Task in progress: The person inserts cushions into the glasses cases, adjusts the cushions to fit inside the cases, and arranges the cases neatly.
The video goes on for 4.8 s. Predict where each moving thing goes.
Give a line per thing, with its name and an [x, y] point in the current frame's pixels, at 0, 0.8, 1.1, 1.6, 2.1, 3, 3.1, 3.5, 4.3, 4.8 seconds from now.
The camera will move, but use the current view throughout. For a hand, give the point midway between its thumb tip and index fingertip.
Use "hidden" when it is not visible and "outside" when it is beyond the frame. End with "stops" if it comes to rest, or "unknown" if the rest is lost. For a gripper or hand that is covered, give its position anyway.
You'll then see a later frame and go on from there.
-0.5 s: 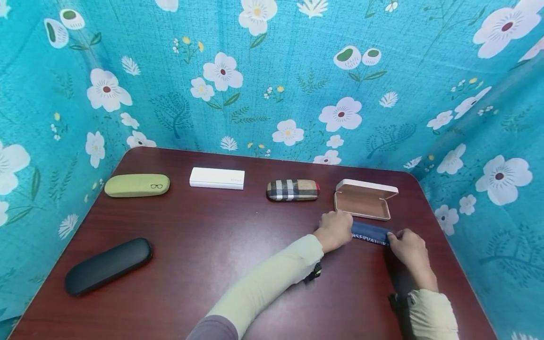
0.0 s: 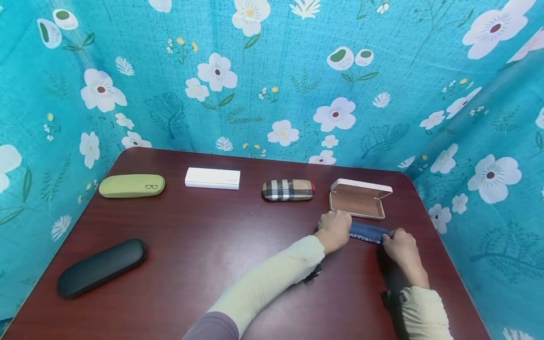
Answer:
folded navy cloth with white lettering: [366, 233] [367, 233] [367, 232] [367, 233] [366, 233] [363, 233] [364, 233] [366, 230] [364, 214] [362, 207]
left hand: [349, 229] [350, 229] [349, 230] [349, 229] [349, 230] [346, 231] [346, 231] [345, 229] [346, 211] [344, 202]
right hand: [393, 238] [391, 242] [392, 243] [391, 241] [390, 240] [390, 241] [391, 240] [395, 236] [394, 217] [391, 210]

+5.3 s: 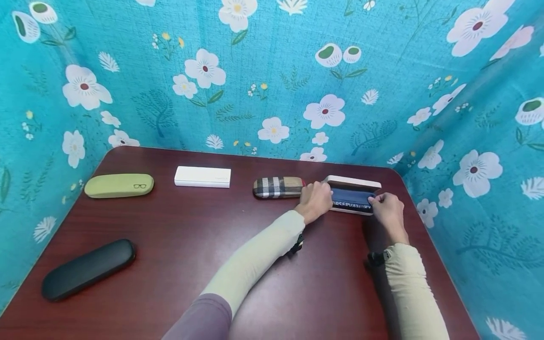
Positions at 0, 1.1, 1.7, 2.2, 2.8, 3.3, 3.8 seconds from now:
left hand: [334, 196] [330, 203] [330, 196] [333, 174] [351, 191] [343, 193] [344, 196]
right hand: [378, 201] [371, 203] [372, 206] [390, 186] [360, 190] [358, 197] [358, 202]

